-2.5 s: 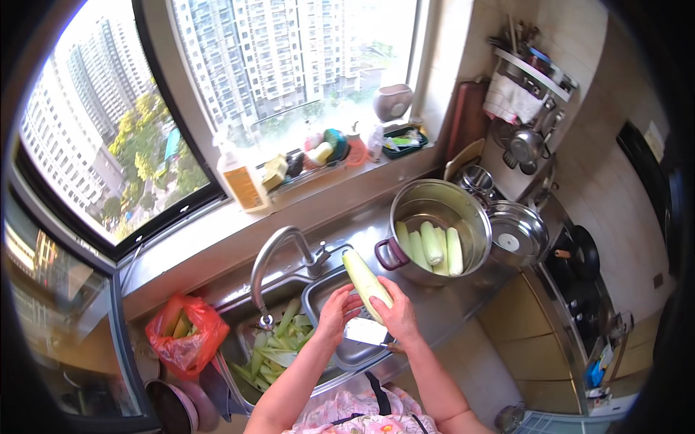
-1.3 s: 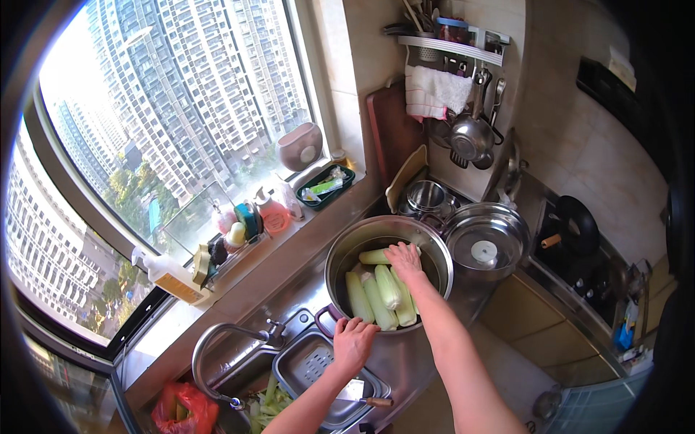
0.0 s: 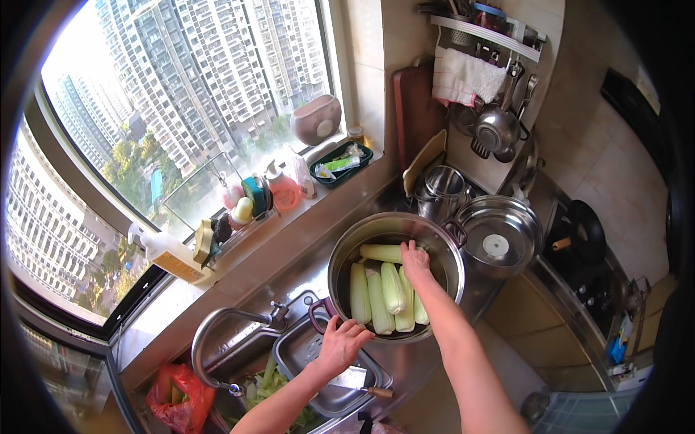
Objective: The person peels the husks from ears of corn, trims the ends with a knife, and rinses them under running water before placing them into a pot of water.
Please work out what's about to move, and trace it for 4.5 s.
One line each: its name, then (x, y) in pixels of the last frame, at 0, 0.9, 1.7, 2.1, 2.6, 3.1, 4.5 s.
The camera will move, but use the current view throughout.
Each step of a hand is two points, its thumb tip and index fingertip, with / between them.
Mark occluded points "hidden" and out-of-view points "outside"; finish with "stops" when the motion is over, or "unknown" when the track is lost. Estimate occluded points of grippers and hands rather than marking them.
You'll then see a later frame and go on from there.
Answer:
pale peeled ear of corn: (393, 288) (385, 310) (382, 306) (384, 302) (380, 299) (380, 299) hidden
left hand: (358, 341)/(370, 335) (388, 332)/(373, 334) (388, 331)/(373, 334) (387, 332)/(374, 335) (386, 331)/(372, 334) (382, 336)/(378, 330) (209, 403)/(201, 390)
right hand: (407, 259)/(407, 249) (362, 300)/(382, 276) (372, 295)/(383, 267) (374, 288)/(387, 263) (347, 289)/(367, 287) (357, 276)/(372, 271) (268, 414)/(266, 408)

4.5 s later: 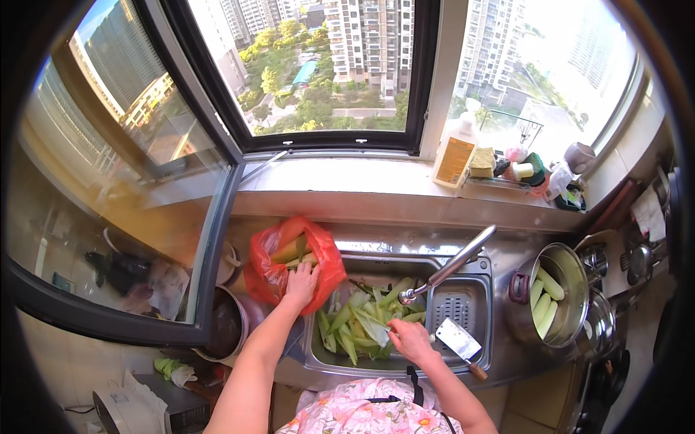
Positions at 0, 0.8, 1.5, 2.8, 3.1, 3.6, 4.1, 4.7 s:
large ear of corn with green husk: (303, 261) (301, 264) (312, 269) (316, 280) (299, 271) (293, 266) (300, 272) (328, 290)
left hand: (311, 282)/(317, 266) (316, 278)/(317, 270) (326, 280)/(326, 268) (318, 294)/(317, 275) (302, 283)/(296, 261) (293, 281)/(288, 258) (296, 288)/(297, 261) (335, 299)/(329, 272)
right hand: (390, 334)/(392, 326) (360, 320)/(360, 306) (337, 270)/(331, 271) (353, 278)/(356, 274) (353, 279)/(355, 275) (353, 283)/(352, 281) (336, 287)/(340, 272) (367, 273)/(342, 285)

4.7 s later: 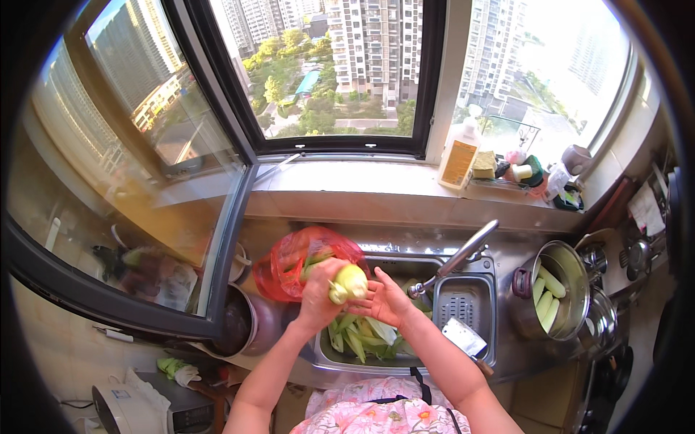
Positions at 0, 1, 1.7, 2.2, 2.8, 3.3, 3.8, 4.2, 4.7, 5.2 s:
large ear of corn with green husk: (343, 282) (390, 320) (383, 304) (390, 313) (384, 304) (390, 293) (387, 285) (373, 292) (380, 301) (378, 296)
left hand: (349, 292)/(345, 264) (383, 310)/(384, 311) (380, 309)/(386, 306) (378, 307)/(380, 297) (376, 310)/(375, 306) (374, 318)/(371, 319) (362, 317)/(358, 316) (373, 291)/(373, 288) (377, 294)/(381, 291) (374, 296)/(381, 290)
right hand: (378, 269)/(354, 281) (389, 325)/(401, 306) (384, 336)/(398, 301) (387, 325)/(395, 300) (381, 304)/(392, 294) (375, 305)/(399, 286) (383, 284)/(396, 273) (383, 286)/(384, 283) (386, 279)/(392, 284) (393, 272)/(395, 277)

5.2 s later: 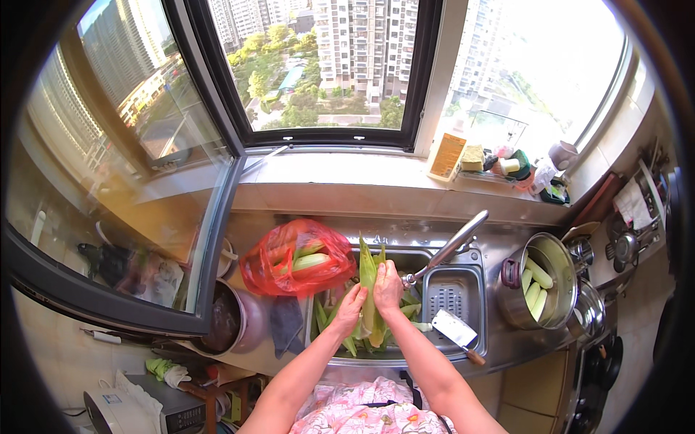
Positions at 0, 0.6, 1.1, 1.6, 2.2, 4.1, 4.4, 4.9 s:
large ear of corn with green husk: (368, 289) (367, 292) (369, 293) (369, 296) (370, 292) (350, 263) (352, 268) (347, 271)
left hand: (364, 289)/(370, 282) (367, 287)/(370, 275) (370, 289)/(373, 276) (369, 289)/(372, 278) (371, 286)/(370, 275) (316, 228)/(331, 237) (331, 235)/(343, 243) (345, 260)/(342, 259)
right hand: (383, 264)/(384, 269) (366, 268)/(379, 273) (378, 266)/(384, 272) (383, 263)/(386, 272) (382, 259)/(379, 265) (396, 319)/(400, 327) (373, 316)/(392, 298) (367, 307)/(381, 291)

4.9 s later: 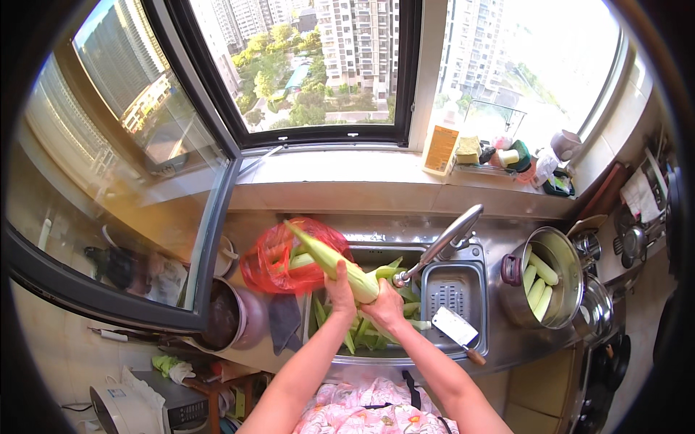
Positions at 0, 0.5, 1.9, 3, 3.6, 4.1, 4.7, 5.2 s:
large ear of corn with green husk: (341, 268) (337, 267) (343, 271) (341, 290) (363, 292) (372, 302) (372, 308) (349, 321)
bunch of green corn husks: (380, 291) (374, 294) (374, 331) (363, 285) (403, 302) (403, 302) (403, 302) hidden
thin curled husk strip: hidden hidden hidden hidden hidden hidden (384, 289) (386, 304)
left hand: (336, 257)/(336, 256) (327, 255)/(340, 259) (322, 250)/(348, 257) (328, 267)/(348, 270) (354, 277)/(363, 280) (364, 284)/(376, 288) (375, 298)/(370, 296) (348, 307)/(361, 316)
right hand: (362, 304)/(377, 287) (360, 308)/(369, 287) (360, 312)/(364, 293) (368, 302)/(382, 286) (379, 296)/(387, 290) (384, 292)/(384, 298) (383, 285)/(383, 291) (403, 290)/(401, 301)

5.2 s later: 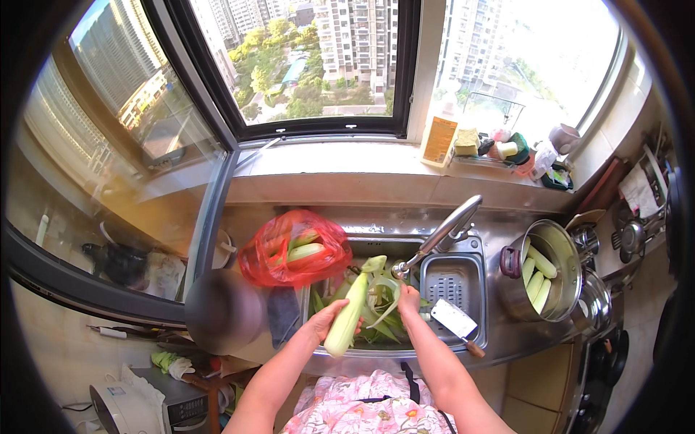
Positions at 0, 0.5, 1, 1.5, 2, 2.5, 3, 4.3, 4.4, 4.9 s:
large ear of corn with green husk: (347, 315) (354, 312) (356, 310) (359, 310) (360, 307) (358, 306) (347, 298) (347, 306) (348, 307) (344, 321)
cleaver with wooden handle: (456, 321) (456, 321) (456, 321) (456, 321) (456, 321) (456, 321) (456, 321) (403, 311) (399, 309) (370, 297)
long pale husk leaf: hidden hidden hidden hidden hidden (366, 291) (383, 310) hidden hidden hidden
left hand: (347, 301)/(360, 309) (352, 297)/(368, 307) (352, 293)/(372, 303) (353, 291)/(374, 303) (359, 292)/(368, 296) (357, 292)/(365, 294) (341, 281)/(353, 286) (348, 322)/(337, 307) (348, 322)/(337, 308) (352, 325)/(340, 317)
right hand: (401, 284)/(400, 295) (372, 281)/(373, 289) (370, 285)/(371, 293) (372, 288)/(371, 296) (375, 287)/(373, 292) (365, 287)/(369, 290) (384, 289)/(382, 296) (424, 331)/(424, 322) (416, 327)/(416, 319) (384, 318)/(389, 314)

